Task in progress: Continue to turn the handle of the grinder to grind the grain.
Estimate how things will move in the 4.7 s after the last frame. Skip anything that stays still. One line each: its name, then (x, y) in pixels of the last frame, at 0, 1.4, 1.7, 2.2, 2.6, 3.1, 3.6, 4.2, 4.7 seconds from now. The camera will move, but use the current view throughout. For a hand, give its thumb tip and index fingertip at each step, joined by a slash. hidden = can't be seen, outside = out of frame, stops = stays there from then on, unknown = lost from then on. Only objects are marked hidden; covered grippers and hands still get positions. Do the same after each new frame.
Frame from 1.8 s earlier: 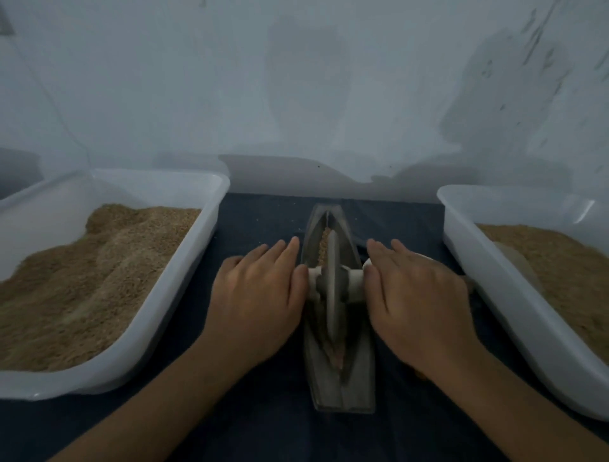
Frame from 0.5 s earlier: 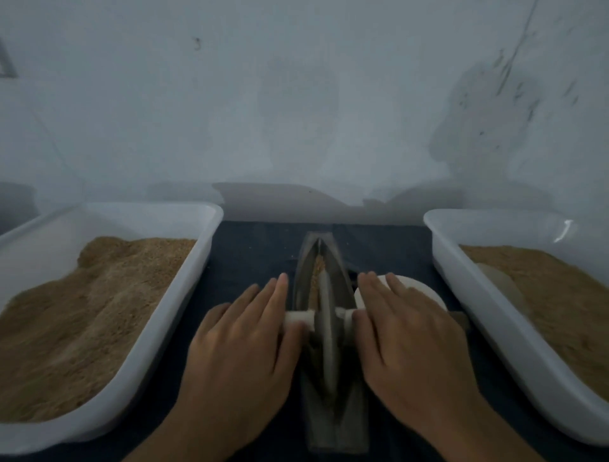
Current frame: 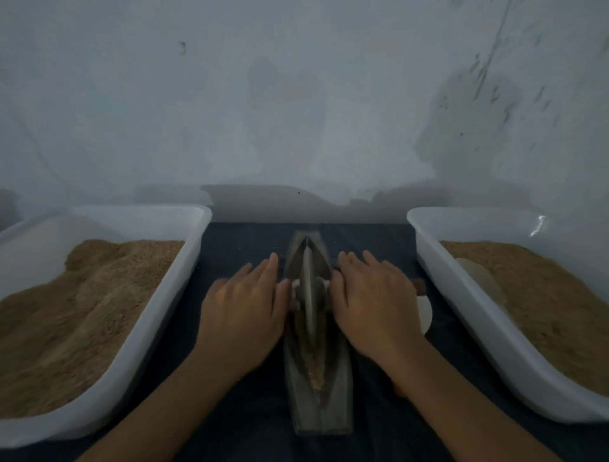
metal grinding wheel with white handles: (310, 293) (316, 290) (311, 288) (316, 314) (312, 260) (317, 293) (322, 303) (306, 272) (296, 265)
left hand: (281, 279)/(273, 268) (289, 274)/(281, 265) (287, 272)/(280, 250) (279, 302)/(268, 276) (283, 242)/(272, 259) (292, 279)/(279, 253) (285, 290)/(276, 265) (284, 257)/(262, 289) (268, 253)/(261, 297)
right hand: (341, 272)/(345, 271) (343, 271)/(343, 264) (343, 265)/(346, 285) (348, 292)/(351, 274) (345, 242)/(347, 263) (345, 274)/(345, 276) (350, 282)/(348, 271) (333, 239)/(326, 227) (431, 386)/(382, 346)

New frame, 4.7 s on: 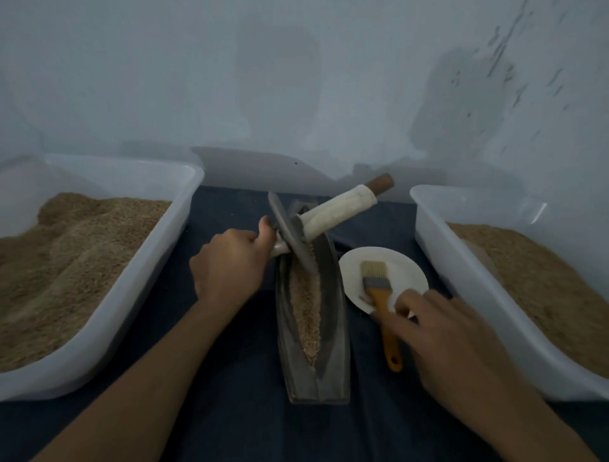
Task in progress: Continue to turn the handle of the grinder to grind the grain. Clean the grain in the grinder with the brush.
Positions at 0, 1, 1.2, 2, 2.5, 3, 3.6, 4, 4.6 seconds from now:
metal grinding wheel with white handles: (293, 232) (271, 213) (270, 212) (264, 209) (272, 213) (261, 208) stops
orange-handled brush: (383, 311) (380, 200) (335, 207) (334, 222) (334, 221) (349, 227) (356, 244) (347, 274) (343, 278)
left hand: (265, 217)/(254, 264) (238, 211)/(252, 252) (235, 211)/(250, 249) (237, 214)/(250, 248) (239, 215)/(252, 252) (236, 214)/(251, 247) stops
right hand: (424, 360)/(378, 319) (392, 188)/(388, 194) (346, 195)/(344, 203) (347, 211)/(342, 220) (348, 210)/(343, 219) (368, 205)/(361, 225) (389, 198)/(379, 230) (369, 199)/(371, 248) (360, 201)/(373, 252)

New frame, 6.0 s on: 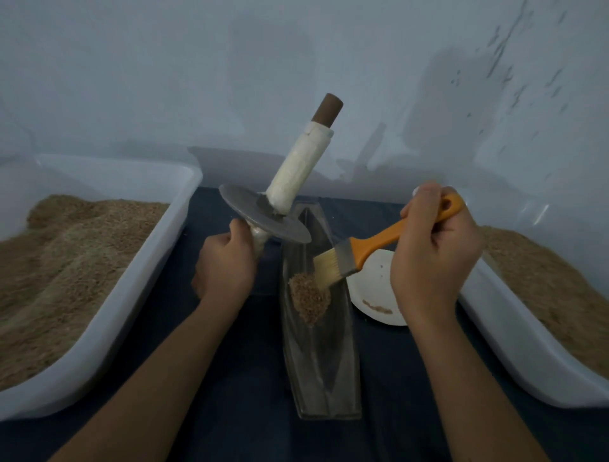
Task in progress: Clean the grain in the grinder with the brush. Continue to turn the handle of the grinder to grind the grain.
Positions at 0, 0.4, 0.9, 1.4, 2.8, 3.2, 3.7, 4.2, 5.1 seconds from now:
metal grinding wheel with white handles: (266, 213) (272, 217) (292, 241) (307, 259) (320, 288) (314, 240) (311, 294) (313, 259) (324, 295)
orange-handled brush: (383, 238) (408, 223) (372, 299) (380, 343) stops
left hand: (234, 218)/(249, 257) (231, 219)/(238, 257) (250, 225)/(250, 267) (265, 233)/(249, 274) (275, 263)/(265, 290) (279, 211)/(262, 236) (272, 279)/(262, 305) (278, 247)/(266, 257) (275, 275)/(258, 301)
right hand: (431, 187)/(409, 226) (413, 191)/(413, 210) (387, 336)/(358, 316) (334, 219)/(353, 247) (365, 262)/(376, 298) (344, 218)/(355, 240) (360, 264)/(370, 295) (352, 232)/(363, 264) (367, 267)/(372, 298)

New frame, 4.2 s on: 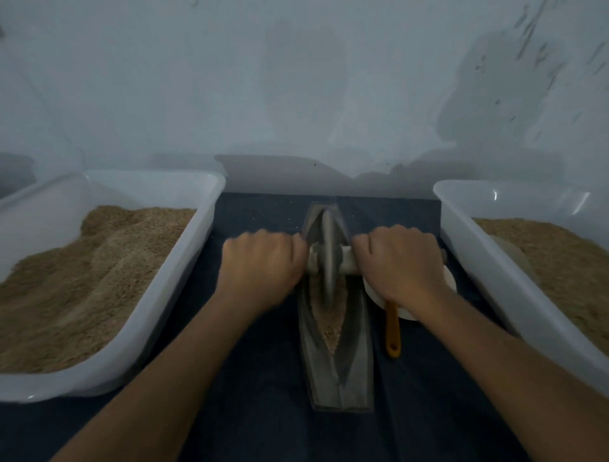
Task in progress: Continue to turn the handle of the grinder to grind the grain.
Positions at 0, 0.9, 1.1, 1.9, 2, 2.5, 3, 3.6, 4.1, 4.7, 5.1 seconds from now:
metal grinding wheel with white handles: (329, 257) (338, 291) (333, 283) (329, 273) (329, 253) (334, 288) (324, 230) (328, 265) (328, 250) (326, 237) (332, 267)
left hand: (295, 247)/(284, 256) (291, 272)/(276, 297) (295, 257)/(278, 286) (286, 252)/(279, 275) (283, 238)/(279, 254) (291, 264)/(280, 287) (287, 210)/(277, 229) (294, 249)/(283, 267) (287, 244)/(282, 254) (284, 228)/(283, 235) (290, 255)/(279, 273)
right hand: (366, 230)/(379, 261) (381, 263)/(387, 295) (375, 257)/(385, 294) (365, 249)/(380, 281) (361, 225)/(373, 250) (377, 266)/(388, 297) (349, 213)/(361, 226) (359, 243)/(377, 271) (361, 222)/(373, 247) (350, 213)/(364, 232) (368, 243)/(381, 272)

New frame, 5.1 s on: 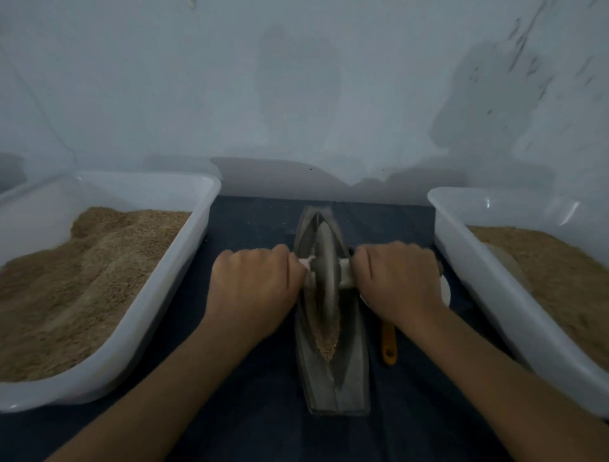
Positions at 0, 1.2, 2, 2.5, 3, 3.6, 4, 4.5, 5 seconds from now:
metal grinding wheel with white handles: (327, 272) (325, 290) (328, 291) (325, 250) (327, 292) (320, 245) (333, 294) (332, 241) (324, 284)
left hand: (285, 260)/(273, 278) (283, 271)/(275, 295) (283, 272)/(276, 294) (270, 242)/(273, 256) (284, 273)/(274, 294) (281, 230)/(276, 236) (287, 278)/(276, 297) (300, 215)/(278, 232) (281, 266)/(271, 289)
right hand: (363, 249)/(376, 278) (369, 262)/(380, 293) (372, 262)/(382, 295) (356, 225)/(364, 244) (371, 262)/(380, 292) (349, 215)/(363, 241) (377, 271)/(386, 300) (355, 226)/(363, 240) (367, 256)/(379, 291)

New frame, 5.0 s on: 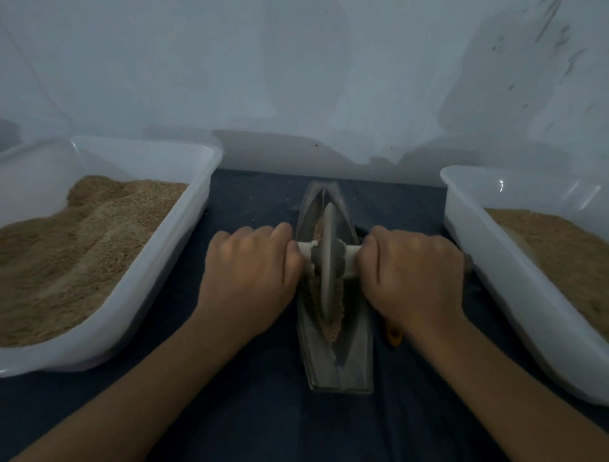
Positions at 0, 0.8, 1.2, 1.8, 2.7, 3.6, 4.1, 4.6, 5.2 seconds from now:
metal grinding wheel with white handles: (329, 260) (333, 228) (337, 261) (324, 221) (335, 216) (329, 220) (331, 249) (329, 228) (330, 246)
left hand: (284, 239)/(274, 263) (293, 209)/(282, 222) (292, 234)/(280, 258) (285, 207)/(279, 215) (307, 190)/(283, 207) (291, 202)/(282, 214) (287, 226)/(276, 251) (285, 215)/(279, 229) (285, 226)/(273, 250)
right hand: (376, 232)/(386, 269) (365, 205)/(377, 231) (384, 239)/(388, 273) (356, 192)/(372, 219) (367, 201)/(371, 213) (364, 204)/(374, 221) (374, 224)/(383, 260) (363, 208)/(375, 228) (373, 222)/(384, 262)

